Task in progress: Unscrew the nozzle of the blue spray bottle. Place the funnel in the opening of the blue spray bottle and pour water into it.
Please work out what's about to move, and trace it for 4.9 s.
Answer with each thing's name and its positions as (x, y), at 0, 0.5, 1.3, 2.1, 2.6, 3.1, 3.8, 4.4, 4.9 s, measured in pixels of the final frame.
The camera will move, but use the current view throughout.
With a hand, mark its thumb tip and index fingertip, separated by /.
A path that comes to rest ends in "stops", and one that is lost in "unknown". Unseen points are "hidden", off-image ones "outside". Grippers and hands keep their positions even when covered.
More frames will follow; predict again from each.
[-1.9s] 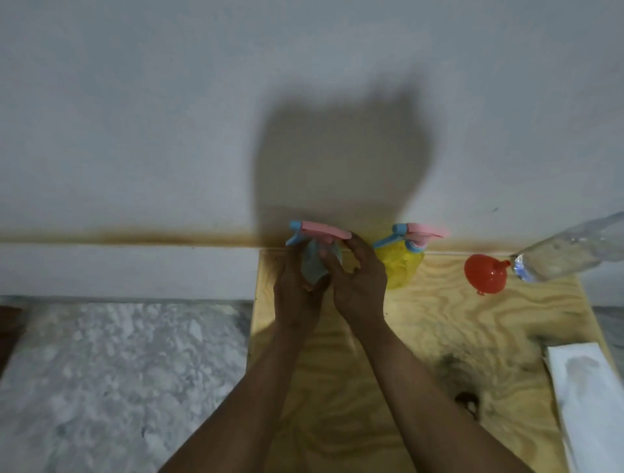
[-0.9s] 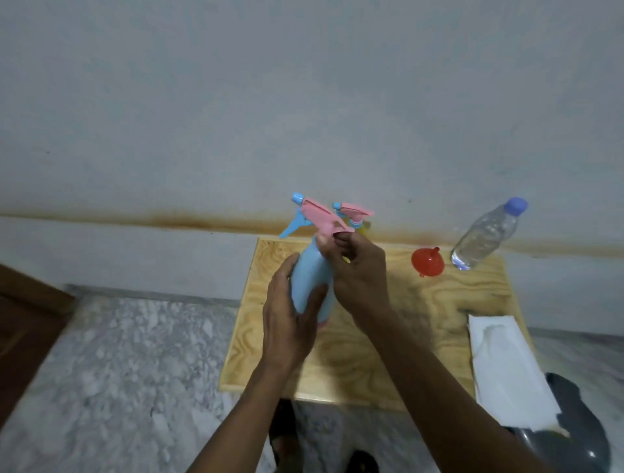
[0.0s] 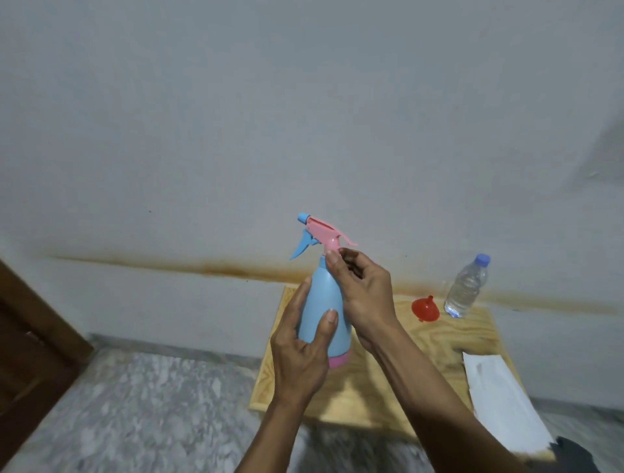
blue spray bottle body: (325, 312) (295, 320) (284, 309) (280, 302) (283, 299) (300, 305) (335, 317) (342, 344) (342, 356)
pink and blue spray nozzle: (322, 233) (300, 234) (303, 230) (308, 218) (295, 222) (300, 232) (428, 236) (369, 347) (365, 356)
left hand: (332, 313)/(310, 280) (300, 320)/(279, 285) (285, 305)/(268, 273) (285, 295)/(268, 262) (293, 297)/(271, 261) (307, 302)/(288, 265) (340, 317)/(319, 296) (352, 350)/(331, 329) (350, 365)/(335, 342)
right hand: (328, 253)/(326, 257) (300, 257)/(300, 262) (294, 249)/(295, 246) (282, 243)/(288, 242) (287, 242)/(293, 241) (304, 245)/(311, 243) (428, 253)/(427, 254) (376, 348)/(381, 365) (376, 357)/(375, 362)

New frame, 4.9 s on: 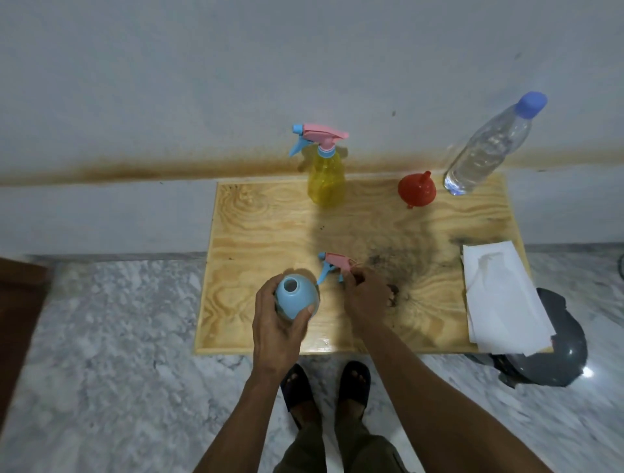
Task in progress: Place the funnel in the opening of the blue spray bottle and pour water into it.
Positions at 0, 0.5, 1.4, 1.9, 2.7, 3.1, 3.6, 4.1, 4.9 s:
red funnel: (417, 189) (417, 189) (409, 187) (383, 194) (300, 261) (293, 278) stops
left hand: (310, 306)/(285, 277) (308, 311)/(282, 282) (316, 293)/(292, 273) (318, 295)/(293, 272) (309, 301)/(287, 271) (304, 306)/(291, 282) (302, 306)/(291, 285) (321, 349)/(315, 339) (506, 156)/(485, 128)
right hand: (349, 271)/(349, 275) (351, 272)/(348, 275) (403, 192)/(425, 179) (373, 186)/(399, 174) (295, 295)/(324, 258) (281, 315)/(314, 265) (282, 318)/(312, 269) (432, 247)/(447, 235) (523, 109)/(536, 96)

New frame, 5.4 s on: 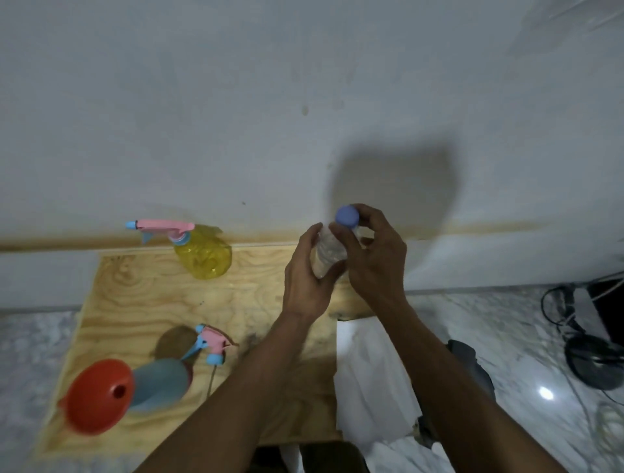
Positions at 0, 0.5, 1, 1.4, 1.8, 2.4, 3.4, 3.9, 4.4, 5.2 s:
clear plastic water bottle: (332, 248) (264, 370) (245, 414) (254, 396) (257, 402) (253, 410) (254, 415) (255, 407) (257, 407) (255, 400)
blue bottle cap: (347, 216) (263, 354) (238, 414) (242, 409) (245, 414) (241, 415) (306, 372) (310, 385) stops
left hand: (346, 265)/(323, 230) (273, 389)/(247, 333) (240, 411)/(239, 377) (247, 428)/(236, 379) (260, 431)/(242, 381) (256, 441)/(239, 385) (273, 447)/(234, 389) (269, 437)/(236, 388) (272, 438)/(236, 385) (92, 434)/(24, 406)
right hand: (338, 224)/(348, 208) (251, 370)/(263, 344) (229, 434)/(238, 400) (230, 426)/(245, 398) (231, 433)/(248, 394) (232, 432)/(234, 395) (297, 389)/(313, 358) (309, 396)/(313, 383) (287, 418)/(301, 373) (226, 435)/(257, 383)

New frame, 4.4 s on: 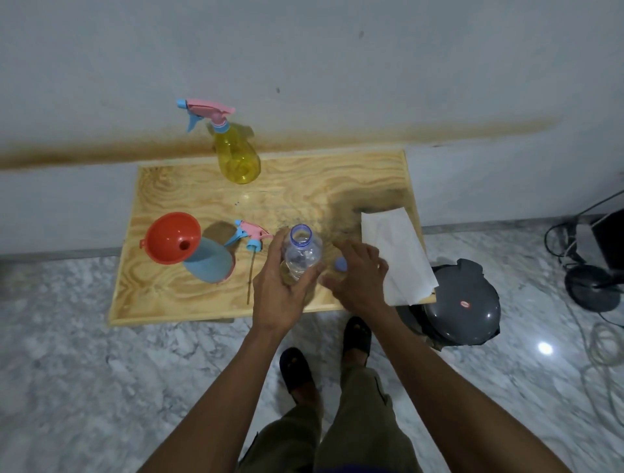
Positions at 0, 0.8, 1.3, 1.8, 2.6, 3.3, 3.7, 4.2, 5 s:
clear plastic water bottle: (302, 254) (296, 252) (247, 229) (230, 222) (236, 229) (244, 229) stops
left hand: (320, 263)/(286, 229) (180, 243)/(121, 225) (192, 247)/(149, 223) (188, 259)/(149, 221) stops
right hand: (323, 277)/(334, 243) (280, 268)/(302, 230) (236, 253)/(245, 202) (223, 244)/(224, 186) (236, 249)/(222, 197) (247, 246)/(228, 199) stops

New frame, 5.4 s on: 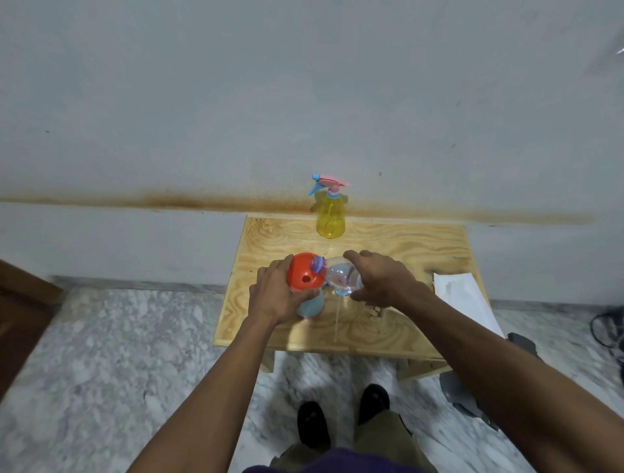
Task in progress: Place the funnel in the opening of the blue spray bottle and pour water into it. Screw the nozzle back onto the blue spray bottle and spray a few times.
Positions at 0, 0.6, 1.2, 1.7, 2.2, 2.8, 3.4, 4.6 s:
blue spray bottle body: (311, 303) (311, 303) (311, 303) (311, 303) (311, 303) (311, 303) (311, 303) (299, 285)
pink and blue spray nozzle: (338, 282) (338, 282) (338, 282) (338, 282) (338, 282) (338, 282) (338, 282) (337, 257)
red funnel: (305, 271) (305, 273) (302, 271) (298, 269) (351, 257) (381, 293) (377, 299) (377, 299)
clear plastic water bottle: (349, 276) (408, 270) (423, 275) (426, 272) (429, 269) (430, 267) (426, 271) (426, 271)
left hand: (319, 289)/(292, 253) (320, 291)/(289, 255) (327, 288)/(294, 260) (321, 278)/(287, 257) (379, 270)/(339, 240) (405, 299)/(388, 287) (382, 307)/(363, 297) (312, 288)/(287, 268)
right hand: (352, 294)/(347, 254) (393, 273)/(422, 251) (412, 277)/(437, 262) (412, 276)/(435, 259) (412, 278)/(435, 257) (414, 277)/(434, 259) (422, 305)/(442, 295) (334, 261)/(338, 274)

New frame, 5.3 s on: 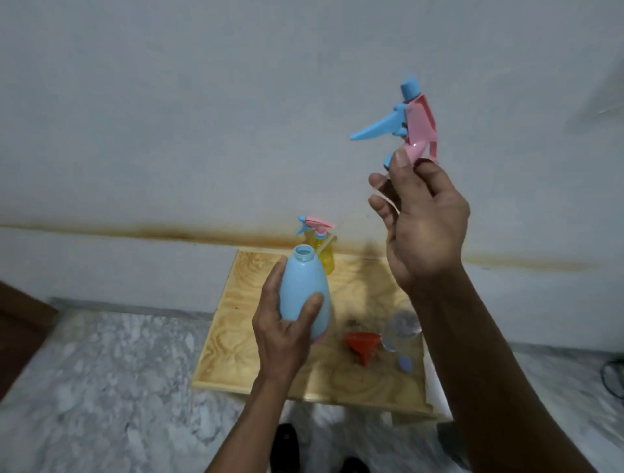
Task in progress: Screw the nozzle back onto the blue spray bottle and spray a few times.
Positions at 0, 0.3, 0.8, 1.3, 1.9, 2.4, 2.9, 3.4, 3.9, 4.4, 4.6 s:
blue spray bottle body: (305, 293) (323, 309) (304, 284) (283, 279) (274, 271) (278, 274) (284, 277) (279, 280) (270, 290) (254, 331) (256, 348)
pink and blue spray nozzle: (414, 125) (392, 133) (313, 195) (290, 190) (304, 182) (310, 187) (293, 191) (283, 189) (282, 194) (282, 246) (291, 276)
left hand: (315, 295)/(285, 259) (332, 308)/(300, 270) (315, 278)/(286, 237) (293, 269)/(266, 226) (283, 264)/(262, 221) (281, 261)/(260, 222) (282, 257)/(269, 220) (277, 261)/(264, 224) (266, 269)/(260, 234) (263, 319)/(261, 281) (256, 333)/(267, 299)
right hand: (395, 158)/(393, 158) (381, 170)/(383, 167) (305, 228)/(313, 215) (282, 227)/(294, 210) (274, 216)/(285, 211) (288, 222)/(291, 212) (285, 218)/(291, 213) (281, 213)/(280, 214) (264, 216)/(282, 216) (258, 245)/(266, 272) (270, 269)/(261, 274)

